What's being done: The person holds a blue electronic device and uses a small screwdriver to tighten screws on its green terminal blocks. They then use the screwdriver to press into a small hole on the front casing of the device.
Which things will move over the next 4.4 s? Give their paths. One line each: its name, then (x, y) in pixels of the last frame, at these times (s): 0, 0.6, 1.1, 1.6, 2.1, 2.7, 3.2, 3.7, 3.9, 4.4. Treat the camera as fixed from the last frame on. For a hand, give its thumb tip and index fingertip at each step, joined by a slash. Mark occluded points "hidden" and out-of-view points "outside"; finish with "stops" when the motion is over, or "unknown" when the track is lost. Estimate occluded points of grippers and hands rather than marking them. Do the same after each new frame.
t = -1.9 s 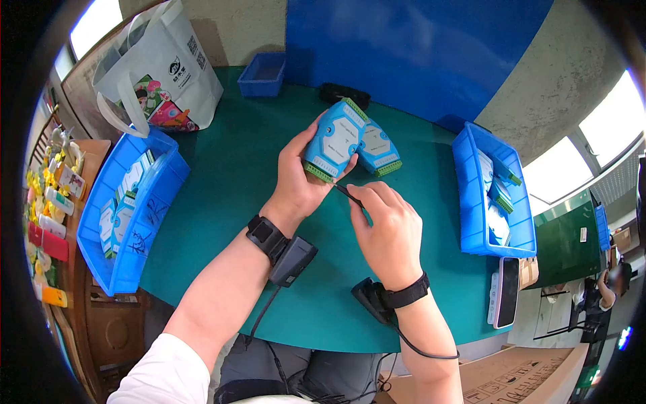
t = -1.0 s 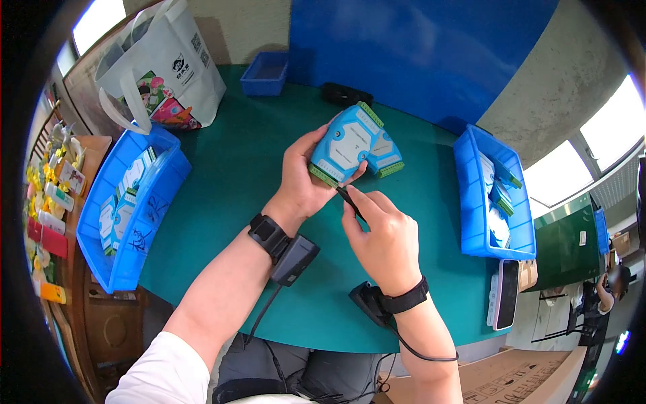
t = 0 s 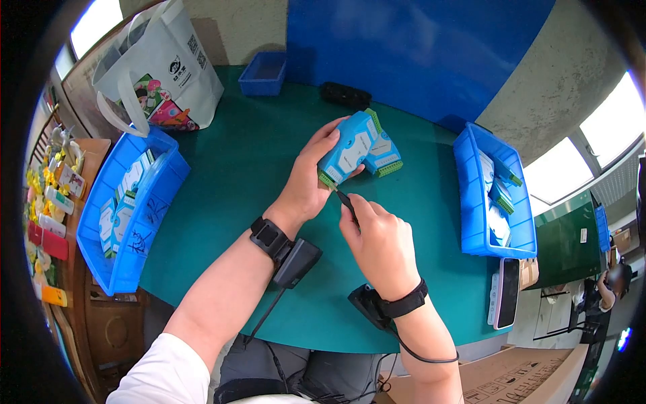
left hand: (332, 131)/(346, 119) (352, 144)/(360, 127) (341, 136)/(350, 120) (340, 133)/(348, 117) (343, 137)/(352, 119) (335, 131)/(344, 116) (341, 134)/(350, 118) (340, 134)/(350, 117) (339, 133)/(348, 117) (344, 137)/(354, 121)
right hand: (345, 210)/(355, 206) (352, 212)/(364, 220) (351, 209)/(366, 211) (346, 205)/(362, 213) (351, 199)/(367, 215) (347, 208)/(363, 205) (349, 202)/(365, 212) (347, 208)/(360, 208) (348, 205)/(359, 207) (350, 206)/(360, 202)

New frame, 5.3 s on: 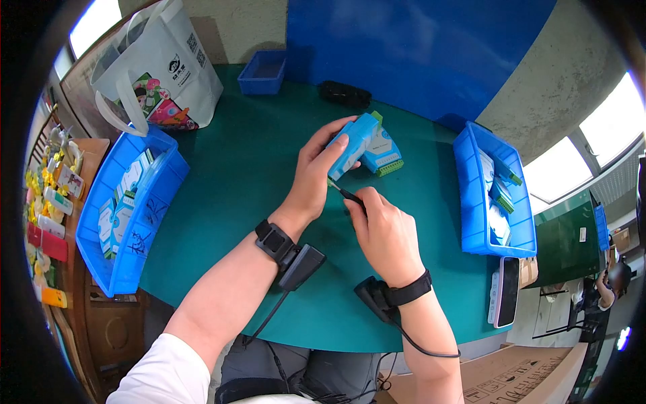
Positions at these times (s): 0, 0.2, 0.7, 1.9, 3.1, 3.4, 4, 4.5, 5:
blue electronic module with green terminals: (353, 146) (355, 147) (358, 150) (360, 150) (363, 158) (362, 156) (356, 153) (341, 141) (346, 143)
small black screwdriver: (359, 203) (359, 204) (360, 210) (358, 211) (354, 231) (355, 231) (355, 231) (362, 201) (367, 202)
left hand: (344, 135)/(354, 120) (346, 137)/(356, 121) (350, 140)/(361, 123) (352, 141)/(362, 124) (350, 141)/(370, 127) (343, 138)/(366, 124) (335, 134)/(358, 120) (313, 124)/(339, 116) (319, 124)/(343, 121)
right hand: (350, 202)/(363, 207) (349, 203)/(364, 211) (349, 207)/(363, 208) (349, 208)/(361, 208) (344, 200)/(335, 224) (346, 199)/(333, 222) (344, 198)/(332, 220) (361, 202)/(357, 182) (366, 201)/(360, 188)

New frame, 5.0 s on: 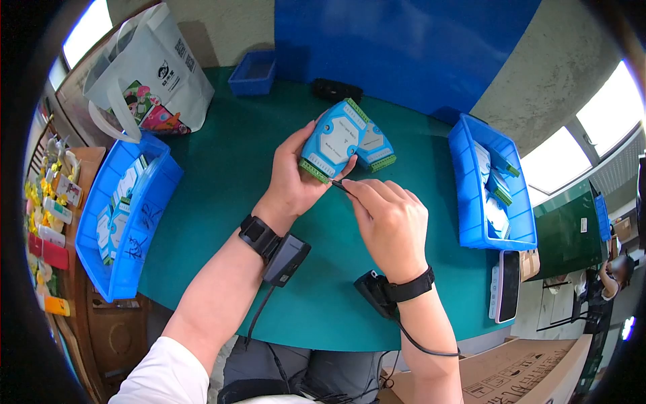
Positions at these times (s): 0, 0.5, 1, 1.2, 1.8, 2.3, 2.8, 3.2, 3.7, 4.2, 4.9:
left hand: (308, 122)/(332, 118) (317, 118)/(337, 110) (320, 121)/(337, 112) (327, 126)/(340, 112) (334, 129)/(342, 113) (336, 130)/(342, 113) (331, 128)/(337, 111) (338, 134)/(345, 115) (330, 129)/(340, 112) (334, 130)/(343, 114) (328, 128)/(338, 111)
right hand: (357, 198)/(350, 185) (359, 200)/(353, 189) (353, 202)/(351, 191) (349, 203)/(355, 194) (343, 204)/(363, 208) (348, 201)/(362, 203) (343, 198)/(362, 204) (346, 200)/(360, 203) (344, 202)/(355, 201) (343, 203)/(355, 204) (341, 203)/(352, 198)

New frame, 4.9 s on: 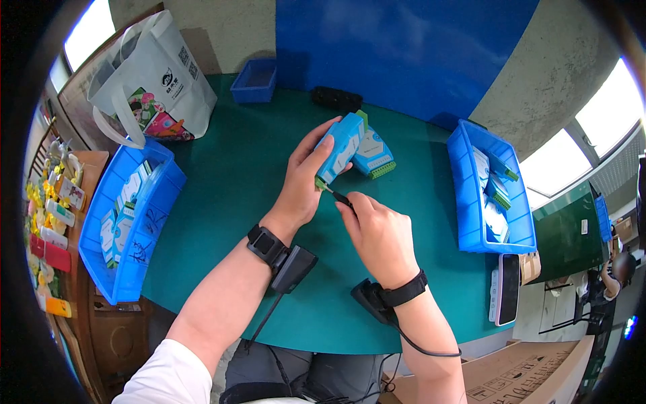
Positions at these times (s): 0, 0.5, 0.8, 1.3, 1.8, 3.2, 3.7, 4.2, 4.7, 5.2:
blue electronic module with green terminals: (340, 149) (349, 155) (350, 159) (341, 151) (336, 148) (347, 156) (349, 158) (340, 152) stops
small black screwdriver: (351, 207) (347, 216) (346, 226) (348, 218) (350, 214) (350, 216) (348, 227) (352, 213) stops
left hand: (328, 136)/(338, 119) (336, 142)/(348, 125) (335, 143)/(357, 130) (316, 135)/(338, 121) (314, 134)/(333, 119) (336, 144)/(349, 127) (335, 144)/(353, 128) (323, 137)/(338, 121) (324, 136)/(340, 121) (328, 137)/(341, 122)
right hand: (341, 209)/(352, 204) (340, 208)/(354, 223) (340, 203)/(336, 231) (334, 216)/(349, 209) (339, 212)/(350, 207) (338, 211)/(345, 216) (341, 203)/(334, 217) (341, 213)/(349, 208) (341, 209)/(348, 199) (339, 207)/(349, 211)

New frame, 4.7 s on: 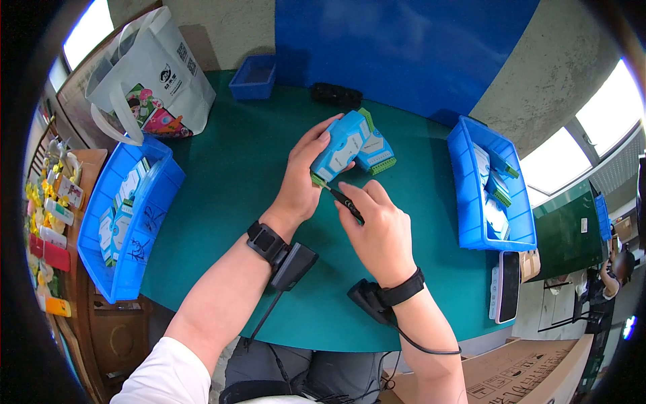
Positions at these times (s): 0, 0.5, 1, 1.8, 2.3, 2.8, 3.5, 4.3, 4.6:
small black screwdriver: (350, 207) (352, 209) (352, 208) (351, 210) (350, 215) (350, 214) (350, 208) (349, 220) (352, 225)
left hand: (324, 132)/(340, 117) (328, 133)/(341, 117) (333, 136)/(345, 120) (335, 137)/(347, 121) (339, 141)/(352, 124) (334, 137)/(347, 120) (329, 135)/(342, 117) (336, 140)/(352, 122) (332, 138)/(352, 122)
right hand: (341, 205)/(348, 195) (339, 203)/(349, 207) (341, 202)/(350, 204) (338, 208)/(348, 209) (338, 206)/(339, 221) (344, 203)/(353, 211) (340, 208)/(354, 207) (335, 205)/(335, 218) (337, 203)/(335, 218)

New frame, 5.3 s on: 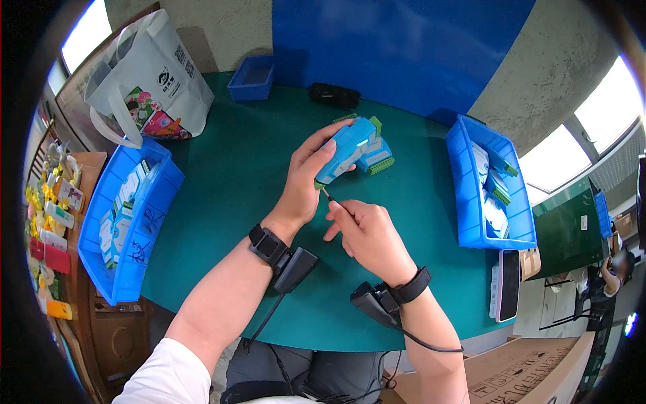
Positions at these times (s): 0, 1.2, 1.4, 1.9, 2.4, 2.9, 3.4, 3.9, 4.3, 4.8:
blue electronic module with green terminals: (347, 150) (327, 141) (324, 140) (326, 139) (327, 141) (328, 144) (334, 147) (339, 150) (330, 145) (334, 147)
small black screwdriver: (347, 216) (365, 200) (366, 198) (358, 196) (358, 200) (352, 204) stops
left hand: (331, 141)/(348, 122) (298, 127)/(322, 118) (294, 130)/(316, 122) (297, 132)/(319, 121) (302, 130)/(323, 115) (308, 129)/(326, 114) (318, 133)/(333, 117) (320, 135)/(338, 120) (309, 131)/(328, 116) (315, 132)/(333, 117)
right hand: (335, 205)/(332, 223) (353, 201)/(355, 184) (360, 200)/(357, 182) (357, 203)/(359, 193) (356, 205)/(356, 195) (351, 212)/(351, 198) (348, 215)/(353, 207) (343, 213)/(349, 200) (345, 210)/(354, 206) (340, 207)/(347, 199)

